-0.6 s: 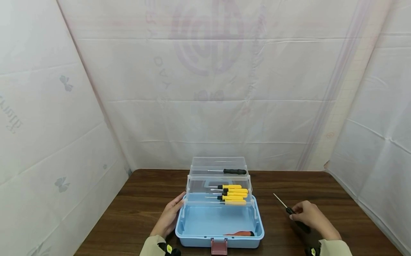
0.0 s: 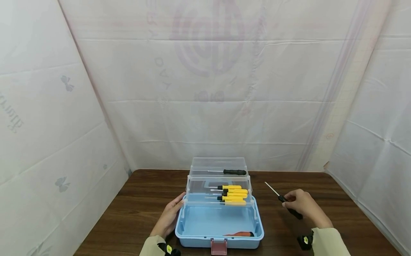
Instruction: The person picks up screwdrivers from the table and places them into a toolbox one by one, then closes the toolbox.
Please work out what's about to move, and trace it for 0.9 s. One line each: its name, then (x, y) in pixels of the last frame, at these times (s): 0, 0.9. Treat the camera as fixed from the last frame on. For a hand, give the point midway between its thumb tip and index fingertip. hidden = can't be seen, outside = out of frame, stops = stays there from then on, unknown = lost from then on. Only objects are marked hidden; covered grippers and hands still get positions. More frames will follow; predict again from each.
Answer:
black-handled screwdriver: (284, 201) (267, 182)
right hand: (279, 203) (262, 186)

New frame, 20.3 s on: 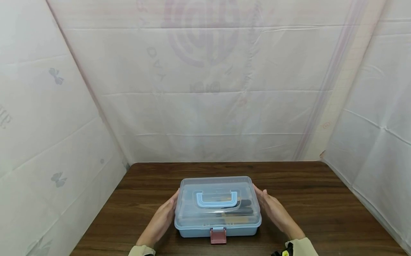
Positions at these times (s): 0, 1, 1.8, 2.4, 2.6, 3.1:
right hand: (252, 188) (250, 190) (254, 192) (256, 201) (251, 209) (233, 232)

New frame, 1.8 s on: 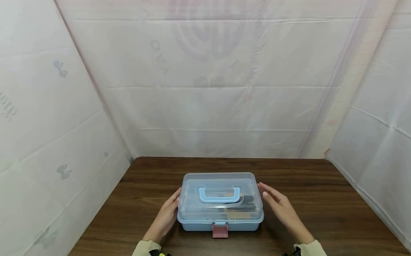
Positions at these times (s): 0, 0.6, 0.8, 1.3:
right hand: (257, 189) (259, 197) (253, 205) (235, 227)

